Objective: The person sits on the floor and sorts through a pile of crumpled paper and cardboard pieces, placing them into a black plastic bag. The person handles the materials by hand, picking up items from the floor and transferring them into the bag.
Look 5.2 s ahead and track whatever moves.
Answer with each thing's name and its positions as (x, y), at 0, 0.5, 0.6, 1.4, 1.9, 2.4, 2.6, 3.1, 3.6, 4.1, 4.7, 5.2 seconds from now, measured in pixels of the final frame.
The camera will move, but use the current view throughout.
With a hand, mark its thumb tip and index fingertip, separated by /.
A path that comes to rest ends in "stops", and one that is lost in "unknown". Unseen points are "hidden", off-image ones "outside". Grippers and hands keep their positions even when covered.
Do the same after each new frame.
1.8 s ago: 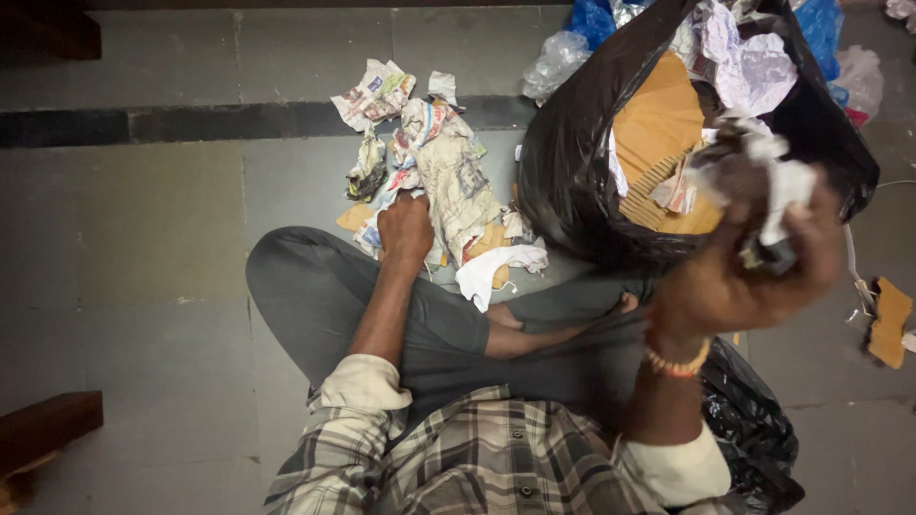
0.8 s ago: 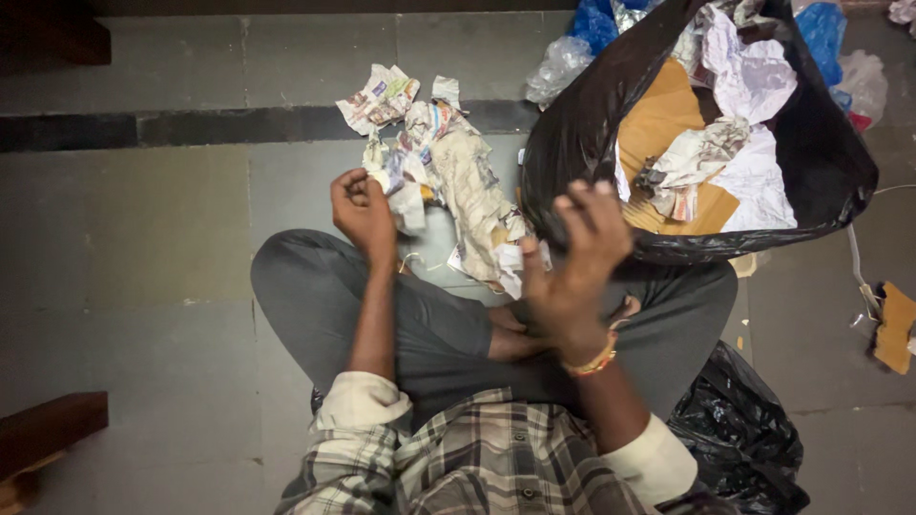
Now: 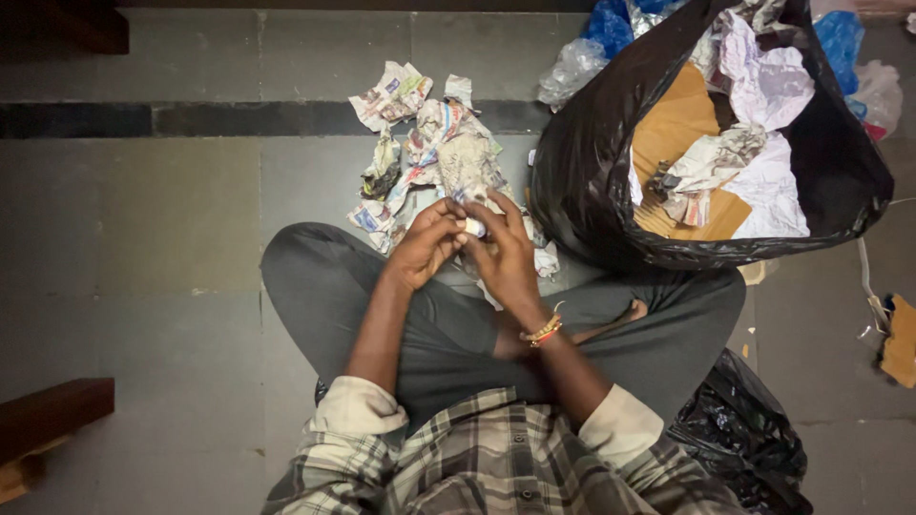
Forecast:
newspaper with yellow and blue pattern: (469, 226) (473, 221) (478, 208) (730, 121) (789, 125) (770, 224) stops
large beige newspaper sheet: (469, 164) (469, 164) (469, 164) (469, 164) (469, 164) (469, 164) (456, 160) (467, 179) (475, 204) (477, 212) (484, 250) (480, 248)
newspaper piece with purple logo: (391, 96) (391, 96) (391, 96) (391, 96) (391, 96) (391, 96) (384, 85) (385, 87) (381, 120) (428, 168) (411, 211) (411, 211)
left hand: (462, 219)/(465, 208) (455, 203)/(458, 206) (451, 199)/(454, 204) (425, 202)/(424, 199) (401, 179)/(392, 174) (391, 113)/(370, 68) (392, 122)/(392, 87) (382, 113)/(387, 95) (383, 122)/(376, 116) (436, 183)/(425, 173) (481, 211)/(479, 197) (476, 216)/(470, 193)
right hand: (464, 240)/(471, 206) (483, 233)/(495, 213) (489, 237)/(503, 215) (666, 186)/(679, 164) (731, 182)/(765, 177) (461, 232)/(465, 200) (453, 237)/(453, 208) (469, 242)/(478, 217) (499, 211)/(498, 195) (513, 241)/(506, 193) (502, 238)/(513, 214) (505, 241)/(513, 227)

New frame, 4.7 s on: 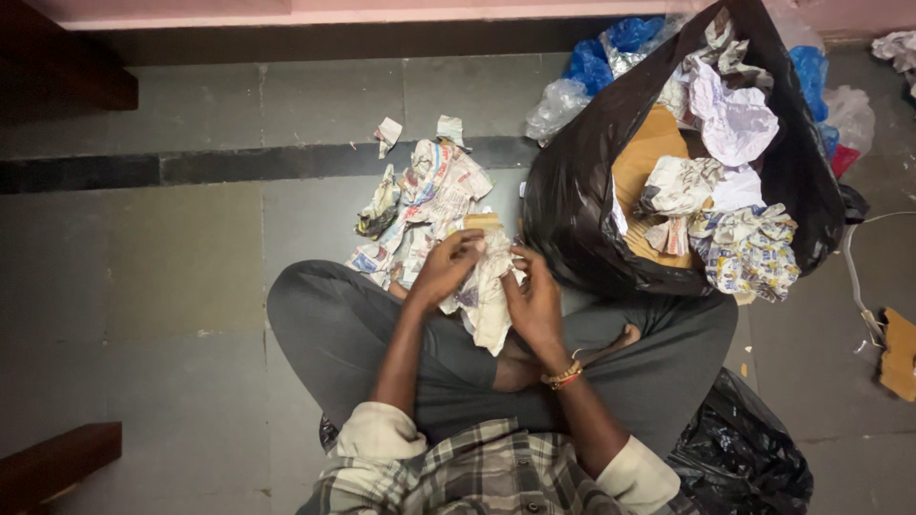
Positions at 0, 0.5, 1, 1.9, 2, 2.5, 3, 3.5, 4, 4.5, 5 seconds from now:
large beige newspaper sheet: (487, 286) (483, 284) (477, 275) (486, 265) (485, 262) (587, 259) (687, 140) (671, 136) (685, 155) stops
newspaper piece with purple logo: (418, 250) (418, 250) (418, 250) (418, 250) (418, 250) (418, 250) (418, 250) (418, 250) (459, 261) (460, 263) (444, 257)
white paper strip: (500, 306) (500, 306) (500, 306) (500, 306) (500, 306) (500, 306) (500, 306) (500, 306) (500, 306) (508, 300) (524, 306)
left hand: (483, 247)/(480, 233) (478, 252)/(471, 230) (469, 259)/(470, 226) (479, 254)/(477, 232) (481, 259)/(478, 233) (440, 236)/(451, 225) (410, 246)/(401, 244) (406, 250)/(369, 247) (432, 250)/(399, 241) (457, 258)/(441, 242) (469, 281)/(458, 267)
right hand: (503, 273)/(514, 250) (507, 276)/(514, 262) (470, 295)/(500, 243) (488, 286)/(509, 250) (491, 282)/(507, 248) (613, 279)/(630, 257) (665, 213)/(696, 159) (632, 213)/(655, 177) (702, 204)/(705, 174) (478, 333)/(479, 302) (537, 304)/(542, 295)

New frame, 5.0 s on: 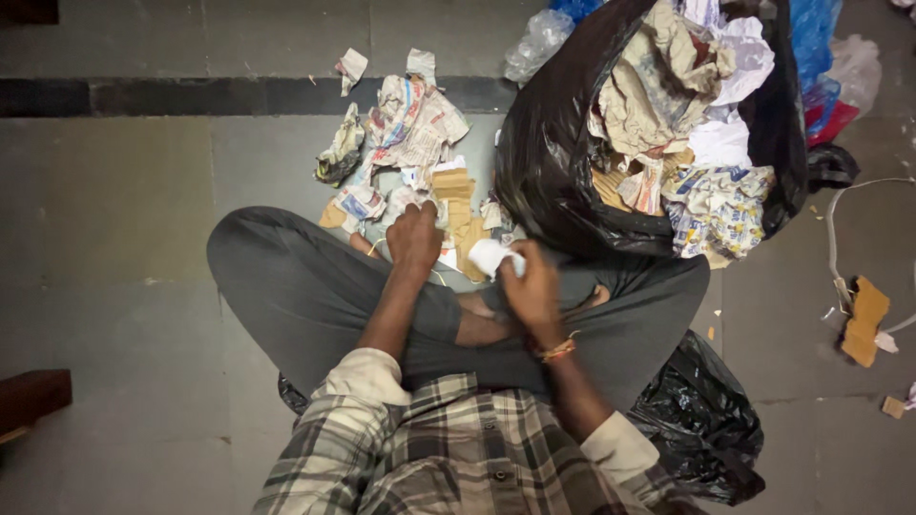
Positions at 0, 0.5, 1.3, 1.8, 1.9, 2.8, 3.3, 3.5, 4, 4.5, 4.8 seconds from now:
large black plastic bag: (650, 123) (650, 123) (650, 123) (650, 123) (650, 123) (676, 133) (643, 132) (640, 134) (643, 141) (673, 132) (675, 129)
newspaper piece with purple logo: (415, 205) (436, 205) (672, 235) (646, 188) (644, 177) hidden hidden hidden hidden hidden (689, 155)
white paper strip: (494, 257) (513, 247) (684, 284) (783, 146) (771, 148) (771, 148) hidden hidden hidden hidden hidden
left hand: (442, 232)/(431, 216) (427, 214)/(431, 198) (444, 210)/(446, 198) (531, 228)/(520, 202) (563, 231)/(549, 201) (697, 183)/(726, 143) (673, 163)/(697, 142) (668, 152)/(688, 136) (675, 172)/(673, 160) (759, 191)/(787, 133) (674, 198)/(674, 181)
right hand: (509, 257)/(515, 248) (512, 255)/(514, 234) (680, 260)/(722, 262) (797, 193)/(800, 182) (826, 214)/(838, 203) (747, 236)/(764, 228) (711, 236)/(712, 234) (744, 257)/(743, 258) (736, 278)/(740, 280) (623, 256)/(660, 221) (622, 264)/(662, 231)

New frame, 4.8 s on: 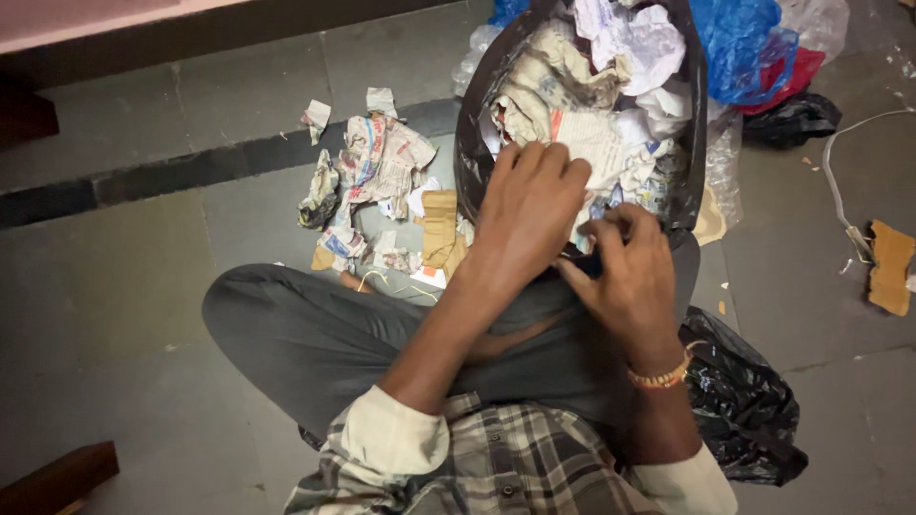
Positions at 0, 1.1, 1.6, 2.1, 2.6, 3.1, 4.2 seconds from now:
large black plastic bag: (581, 126) (563, 128) (566, 121) stops
newspaper piece with purple logo: (587, 150) hidden (552, 216) stops
newspaper with red and blue headline: (384, 157) (384, 157) (384, 157) (381, 159) (414, 196) (397, 177) (459, 211)
dark greenish paper wad: (318, 192) (318, 192) (318, 192) (329, 185) (310, 145) (288, 137) (429, 225)
left hand: (584, 194)/(578, 178) (530, 301)/(536, 278) (315, 205)/(294, 175) (335, 215)/(313, 188) (304, 170)/(302, 163) (273, 161)/(283, 153) (442, 253)/(412, 199)
right hand: (559, 264)/(586, 226) (529, 226)/(532, 209) (446, 264)/(454, 259) (371, 202)/(373, 156) (428, 192)/(419, 181) (408, 198)/(402, 175) (441, 226)/(452, 202)

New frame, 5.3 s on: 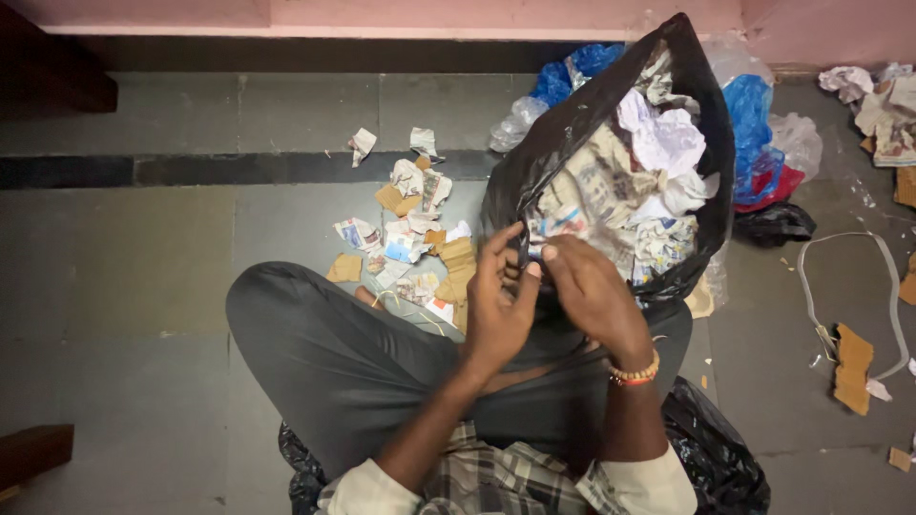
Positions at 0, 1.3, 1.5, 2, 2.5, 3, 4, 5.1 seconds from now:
corrugated cardboard strip: hidden (453, 268) (442, 276) (444, 265) (436, 271) (682, 203) (658, 195) (658, 195)
wad of blue-white paper scraps: (402, 246) (405, 241) (413, 239) (410, 234) (398, 230) (401, 234) (451, 280) (625, 251)
left hand: (537, 267)/(522, 224) (428, 286)/(391, 233) (425, 286)/(416, 238) (419, 252)/(412, 243) (405, 251)/(402, 241) (413, 244)/(404, 242) (454, 277)/(435, 257) (461, 288)/(449, 272)
right hand: (545, 255)/(547, 238) (444, 325)/(450, 279) (442, 321)/(443, 288) (458, 296)/(458, 280) (456, 314)/(460, 292) (622, 281)/(677, 252) (446, 295)/(460, 270) (488, 338)/(501, 323)

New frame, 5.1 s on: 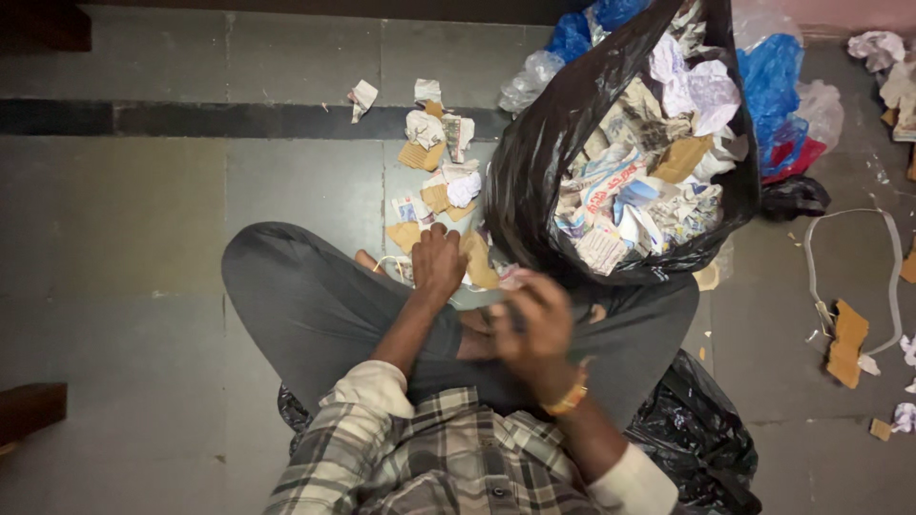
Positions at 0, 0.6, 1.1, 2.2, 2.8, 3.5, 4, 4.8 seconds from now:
long tapered cardboard piece: (479, 260) (476, 244) (737, 191) (659, 166) stops
brown cardboard scrap: hidden hidden (480, 255) (475, 268) (465, 273) (671, 170) stops
bunch of small newspaper scraps: (409, 210) (409, 210) (409, 210) (409, 210) (449, 218) (458, 208) (475, 220) (478, 254)
left hand: (468, 254)/(456, 238) (474, 264)/(478, 257) (475, 264)/(461, 231) (478, 255)/(471, 252) (456, 222)/(463, 238) (449, 231)/(427, 210) (455, 260)/(440, 224) (465, 240)/(456, 240)
right hand: (500, 302)/(514, 286) (490, 279)/(484, 261) (651, 243)/(697, 215) (483, 279)/(502, 254) (473, 272)/(480, 259) (717, 180)/(777, 162) (492, 291)/(490, 275) (481, 289)/(493, 254)

